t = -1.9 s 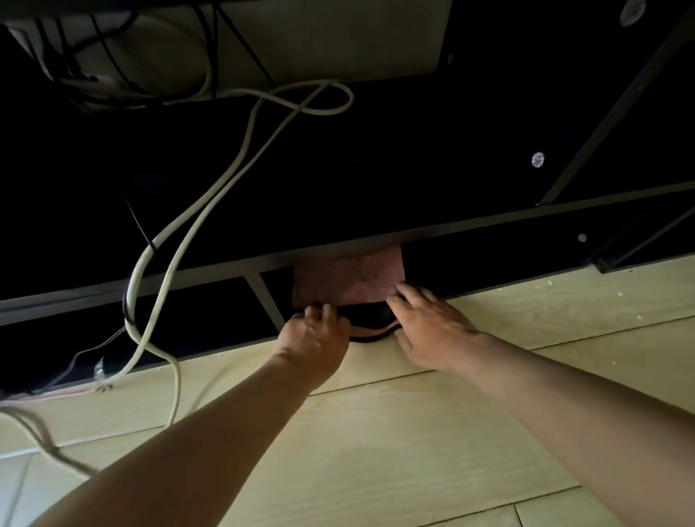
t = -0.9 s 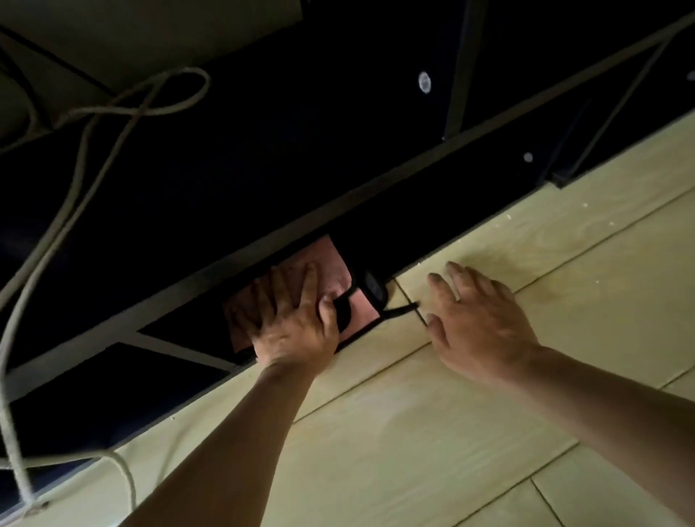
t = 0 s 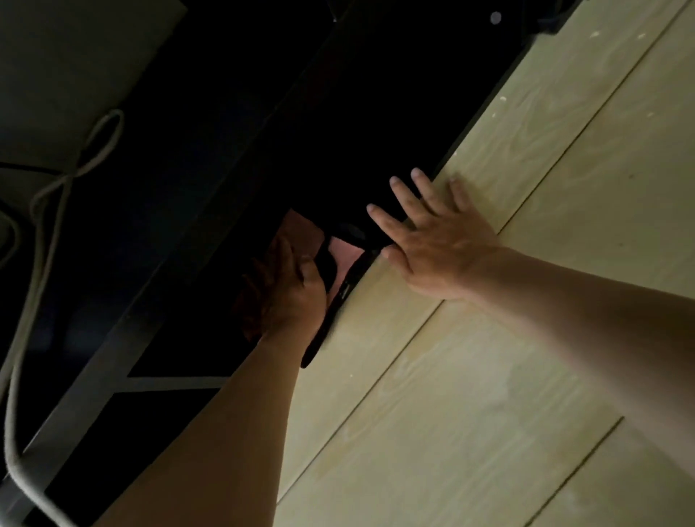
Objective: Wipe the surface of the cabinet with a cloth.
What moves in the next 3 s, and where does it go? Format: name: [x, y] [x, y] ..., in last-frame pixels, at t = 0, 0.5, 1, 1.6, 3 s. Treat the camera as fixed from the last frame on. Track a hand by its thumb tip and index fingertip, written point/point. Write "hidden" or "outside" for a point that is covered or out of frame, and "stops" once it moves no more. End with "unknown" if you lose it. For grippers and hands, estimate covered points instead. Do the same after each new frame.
pink cloth with black trim: [302, 280] [277, 231] [274, 221] [318, 256] [337, 157]
left hand: [303, 252]/[280, 230] [266, 216]/[275, 223] [268, 211]/[277, 217] [329, 236]/[302, 218] [319, 142]/[310, 153]
right hand: [385, 240]/[373, 192] [386, 241]/[373, 193] [385, 241]/[373, 193] [397, 237]/[391, 179] [432, 212]/[422, 164]

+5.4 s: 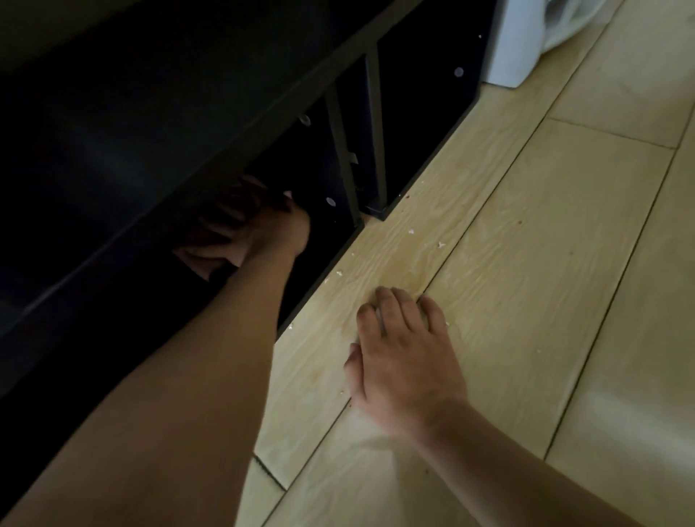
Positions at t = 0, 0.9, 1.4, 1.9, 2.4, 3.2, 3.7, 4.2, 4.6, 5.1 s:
pink cloth with black trim: hidden [319, 241] [255, 389] hidden hidden hidden [427, 203] hidden hidden hidden
right hand: [359, 350]/[376, 324] [399, 260]/[399, 265] [389, 288]/[398, 272] unknown

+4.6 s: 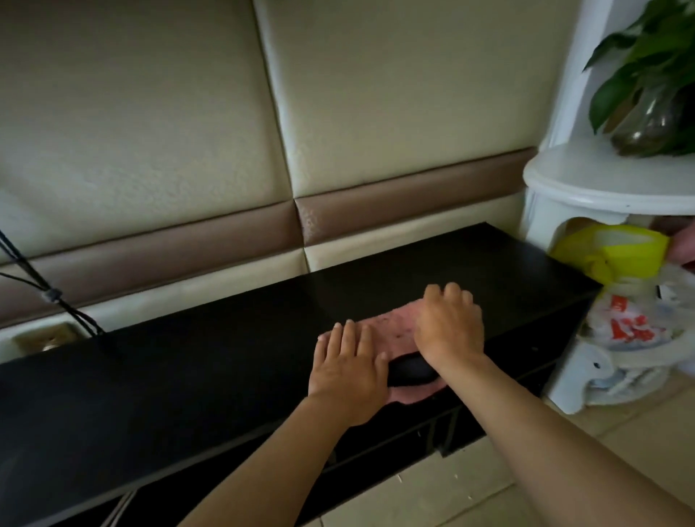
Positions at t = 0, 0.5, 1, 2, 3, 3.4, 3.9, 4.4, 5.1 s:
pink cloth with black trim: [396, 353] [374, 344] [344, 296] [343, 286] [374, 316] [440, 328] [432, 298] [404, 266] [401, 264]
left hand: [388, 362]/[366, 326] [367, 334]/[357, 309] [339, 288]/[329, 271] [338, 280]/[325, 260] [384, 335]/[352, 297] [454, 339]/[415, 304] [438, 303]/[404, 277] [406, 270]/[381, 248] [406, 277]/[384, 248]
right hand: [422, 311]/[430, 293] [372, 323]/[374, 297] [343, 281]/[345, 264] [340, 271]/[343, 256] [374, 300]/[365, 282] [443, 303]/[428, 285] [433, 276]/[422, 260] [406, 247]/[399, 237] [404, 245]/[396, 235]

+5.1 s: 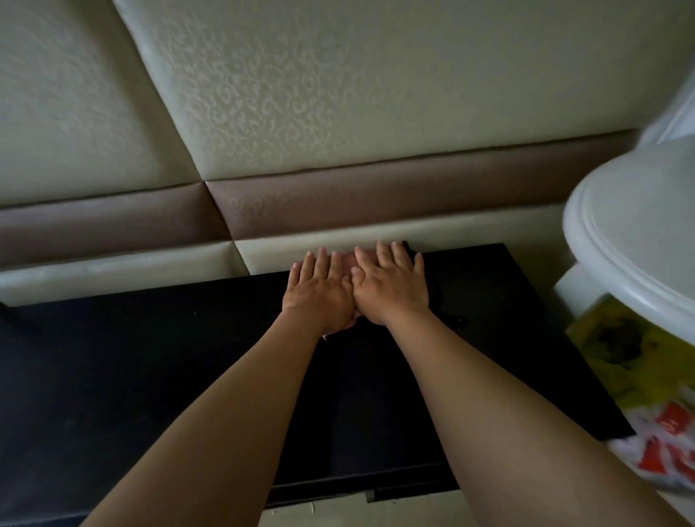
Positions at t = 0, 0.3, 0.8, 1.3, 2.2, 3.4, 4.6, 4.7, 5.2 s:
pink cloth with black trim: [353, 287] [375, 335] [466, 429] [524, 422] [464, 276] [365, 378] [202, 310] stops
left hand: [355, 307]/[341, 257] [382, 360]/[363, 300] [476, 475]/[447, 373] [526, 473]/[508, 363] [466, 262]/[448, 235] [369, 386]/[354, 328] [191, 296]/[191, 268] [199, 294]/[197, 267] [193, 297]/[190, 268]
right hand: [356, 266]/[360, 243] [382, 318]/[387, 287] [473, 430]/[487, 370] [542, 401]/[544, 352] [473, 251]/[478, 232] [368, 357]/[384, 317] [196, 286]/[216, 264] [199, 282]/[218, 262] [199, 287]/[216, 262]

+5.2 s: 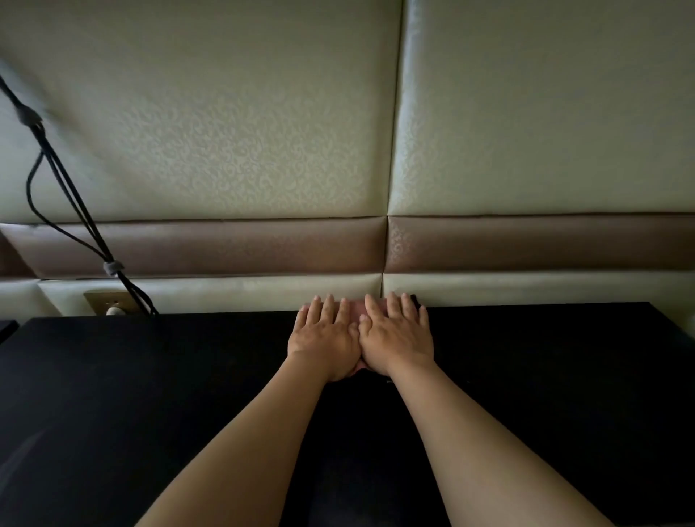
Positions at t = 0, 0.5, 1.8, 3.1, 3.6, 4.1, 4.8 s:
pink cloth with black trim: [359, 336] [382, 403] [423, 457] [428, 456] [462, 500] outside outside
left hand: [355, 321]/[342, 294] [386, 404]/[359, 353] [431, 469]/[392, 398] [411, 426]/[399, 395] [428, 510]/[422, 483] outside outside/[405, 497]
right hand: [365, 313]/[370, 291] [390, 380]/[394, 345] [437, 434]/[435, 387] [455, 434]/[475, 392] [493, 485]/[506, 482] outside outside/[501, 507]

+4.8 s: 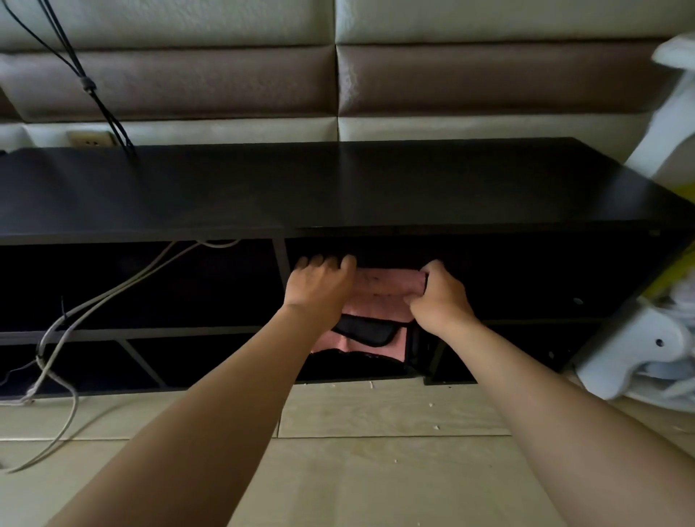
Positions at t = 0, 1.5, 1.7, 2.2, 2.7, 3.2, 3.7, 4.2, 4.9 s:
pink cloth with black trim: [369, 310] [361, 277] [360, 262] [359, 240] [361, 250] [377, 295] [407, 304] [463, 306] [446, 276]
left hand: [323, 297]/[341, 264] [358, 267]/[348, 248] [356, 254]/[347, 237] [356, 232]/[347, 220] [359, 243]/[348, 228] [379, 294]/[364, 266] [413, 306]/[393, 276] [474, 310]/[454, 281] [447, 268]/[439, 250]
right hand: [411, 294]/[420, 275] [362, 266]/[364, 247] [360, 253]/[362, 235] [361, 232]/[361, 219] [362, 244]/[362, 228] [384, 285]/[383, 264] [417, 299]/[414, 274] [476, 304]/[470, 278] [453, 265]/[454, 247]

